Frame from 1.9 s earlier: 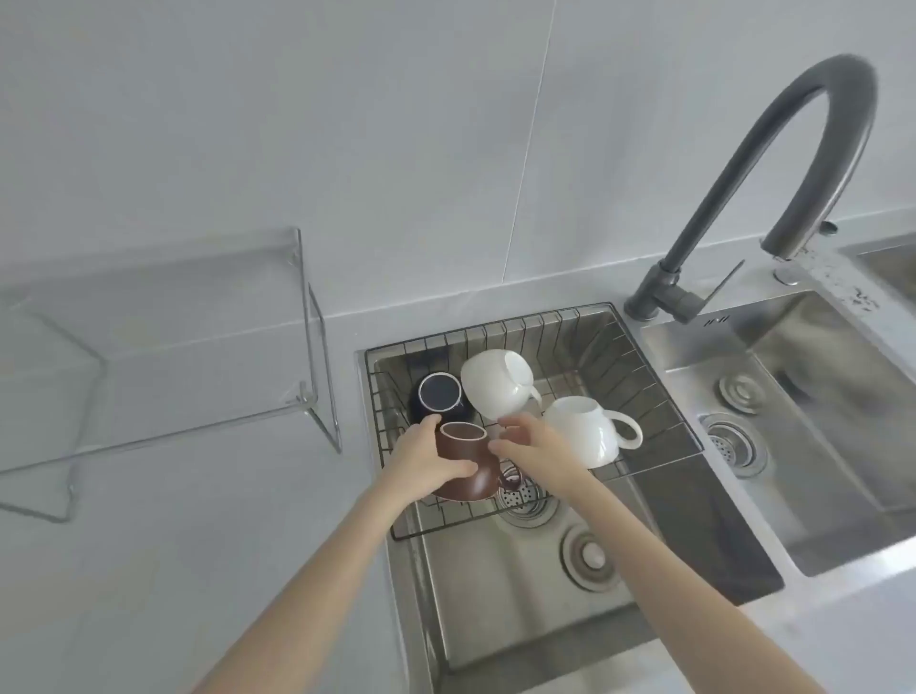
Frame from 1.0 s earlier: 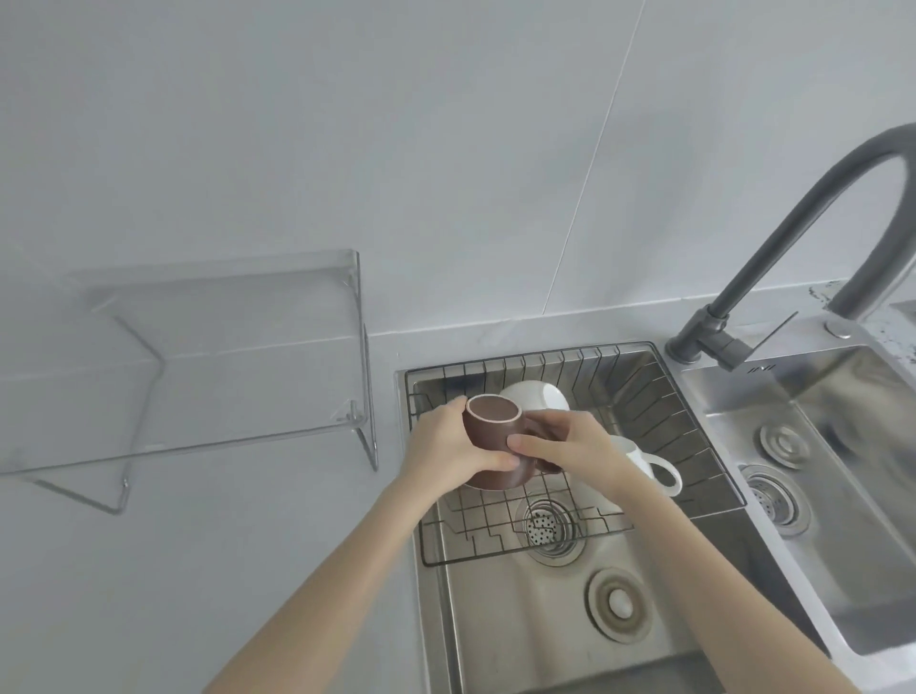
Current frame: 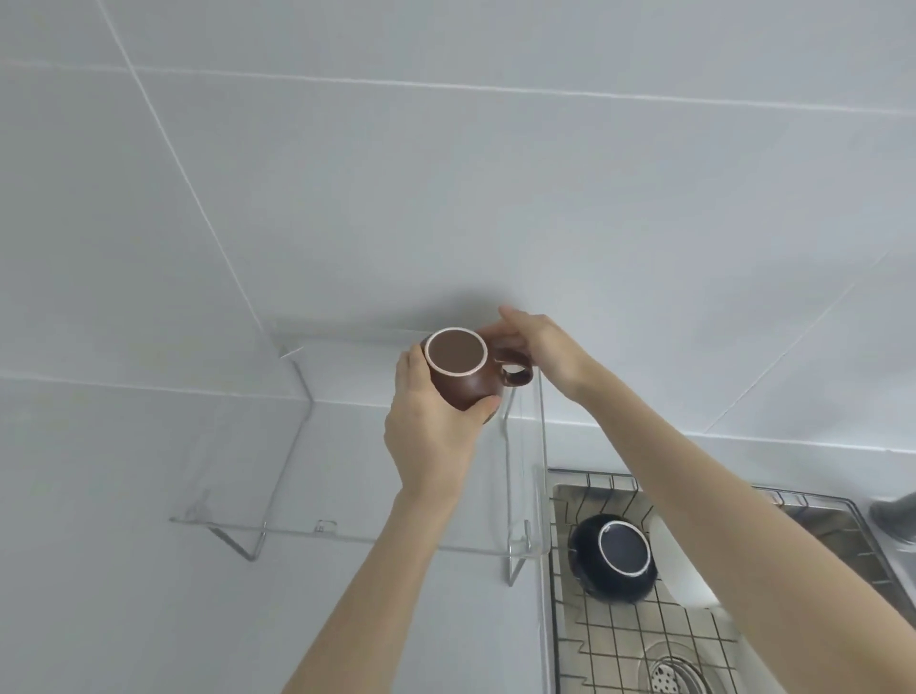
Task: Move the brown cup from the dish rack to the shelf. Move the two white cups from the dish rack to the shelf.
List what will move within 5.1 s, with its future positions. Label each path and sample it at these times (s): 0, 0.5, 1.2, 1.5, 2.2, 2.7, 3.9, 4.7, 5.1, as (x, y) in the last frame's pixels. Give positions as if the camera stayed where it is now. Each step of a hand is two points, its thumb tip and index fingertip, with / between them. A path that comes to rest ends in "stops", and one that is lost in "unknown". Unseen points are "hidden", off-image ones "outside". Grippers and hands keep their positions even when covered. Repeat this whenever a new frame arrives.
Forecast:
white cup: (756, 670) (756, 670) (756, 670) (756, 670) (783, 646) (594, 436) (313, 361) (300, 360) (300, 360)
left hand: (502, 393)/(435, 342) (511, 385)/(435, 347) (703, 500)/(664, 429) outside/(786, 618) outside/(796, 650) (638, 530)/(596, 444) (311, 393)/(288, 350) (556, 452)/(546, 408) (738, 612)/(699, 531)
right hand: (500, 312)/(468, 348) (501, 306)/(471, 341) (793, 400)/(736, 408) (902, 593)/(852, 582) (896, 659)/(888, 668) (701, 443)/(694, 459) (330, 353)/(337, 362) (640, 363)/(607, 359) (827, 541)/(800, 533)

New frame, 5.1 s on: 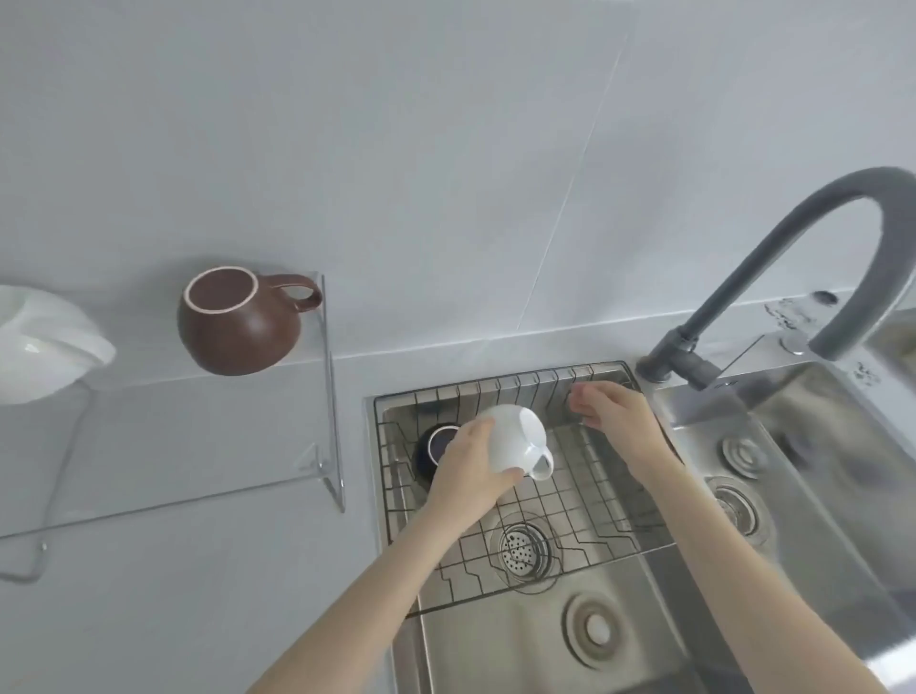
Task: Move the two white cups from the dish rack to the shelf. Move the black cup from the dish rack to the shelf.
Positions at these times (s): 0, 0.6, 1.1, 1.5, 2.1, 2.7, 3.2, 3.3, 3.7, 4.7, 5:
white cup: (510, 439) (514, 440) (491, 380) (228, 376) (12, 444) (3, 450) outside stops
black cup: (437, 452) (437, 452) (437, 452) (437, 452) (437, 452) (437, 452) (437, 452) (437, 452) (452, 452) (463, 458) (438, 381)
left hand: (524, 468)/(497, 413) (527, 472)/(495, 403) (509, 415)/(465, 353) (208, 443)/(165, 352) outside outside (288, 442)/(254, 335) (392, 462)/(364, 374) (493, 477)/(462, 440) (488, 477)/(433, 431) (470, 411)/(408, 349)
right hand: (585, 394)/(568, 393) (549, 471)/(539, 449) (539, 392)/(530, 374) (279, 374)/(266, 358) (16, 448)/(38, 446) outside/(14, 450) (308, 368)/(307, 320) (406, 374)/(402, 339) (512, 424)/(502, 408) (503, 445)/(502, 430) (493, 373)/(490, 350)

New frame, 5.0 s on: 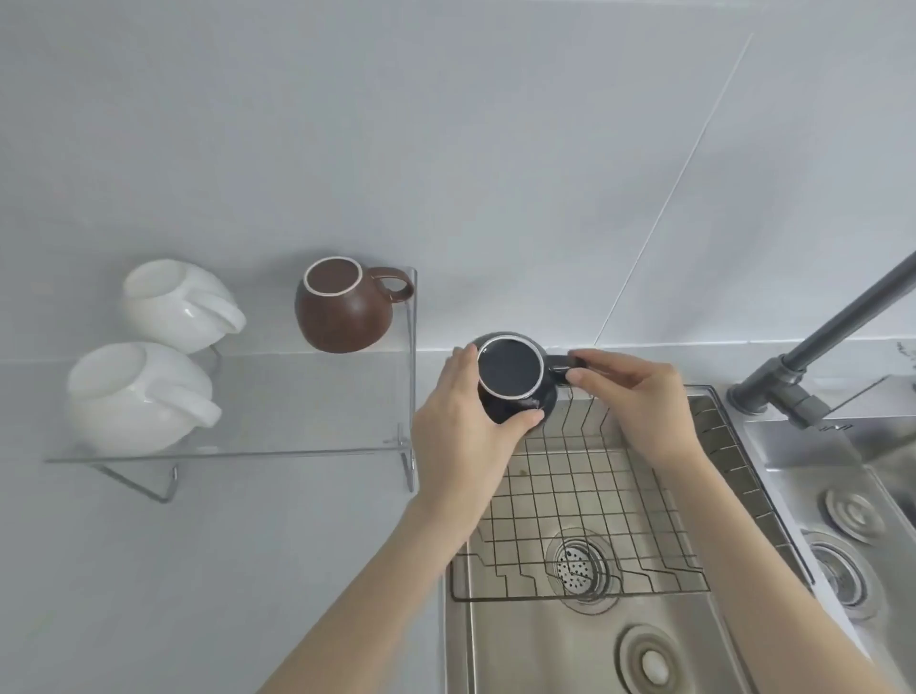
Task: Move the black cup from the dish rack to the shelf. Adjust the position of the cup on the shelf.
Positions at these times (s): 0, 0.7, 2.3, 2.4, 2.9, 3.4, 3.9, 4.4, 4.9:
black cup: (512, 379) (340, 385) (325, 395) (316, 399) stops
left hand: (544, 409)/(490, 344) (343, 402)/(300, 363) (243, 383)/(271, 389) (235, 376)/(263, 389) (259, 290)/(303, 292) (249, 280)/(306, 289) (255, 285)/(305, 291) (80, 226)/(177, 263) (64, 261)/(151, 270)
right hand: (570, 375)/(569, 354) (377, 359)/(372, 345) (423, 396)/(404, 378) (450, 382)/(409, 368) (417, 264)/(404, 264) (421, 295)/(394, 288) (414, 286)/(388, 273) (217, 289)/(235, 290) (227, 287)/(242, 294)

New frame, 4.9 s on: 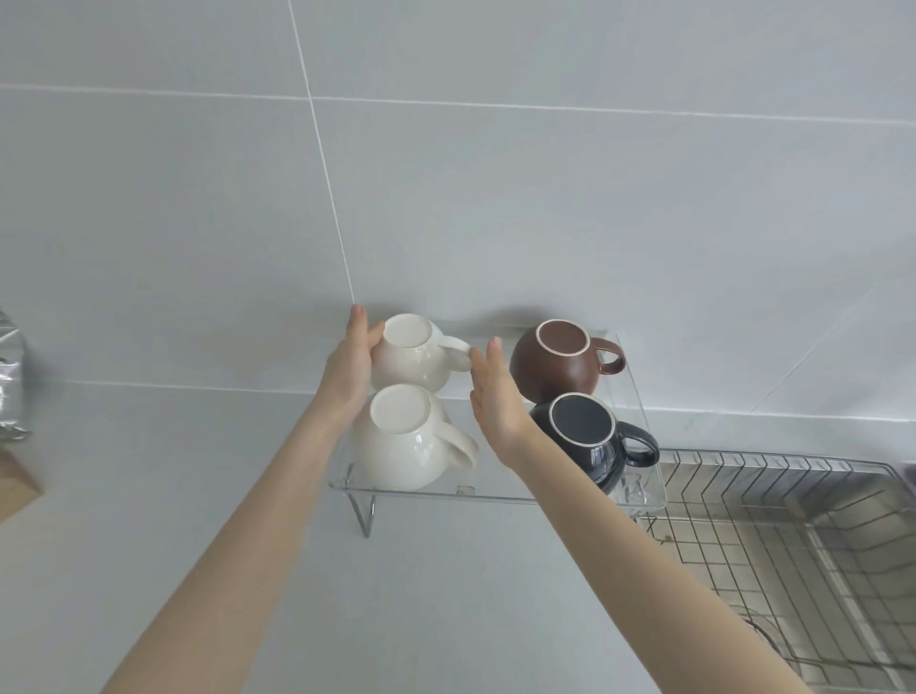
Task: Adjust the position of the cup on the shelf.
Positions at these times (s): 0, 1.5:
left hand: (356, 310)/(396, 319) (317, 398)/(354, 395)
right hand: (488, 340)/(468, 345) (475, 405)/(454, 396)

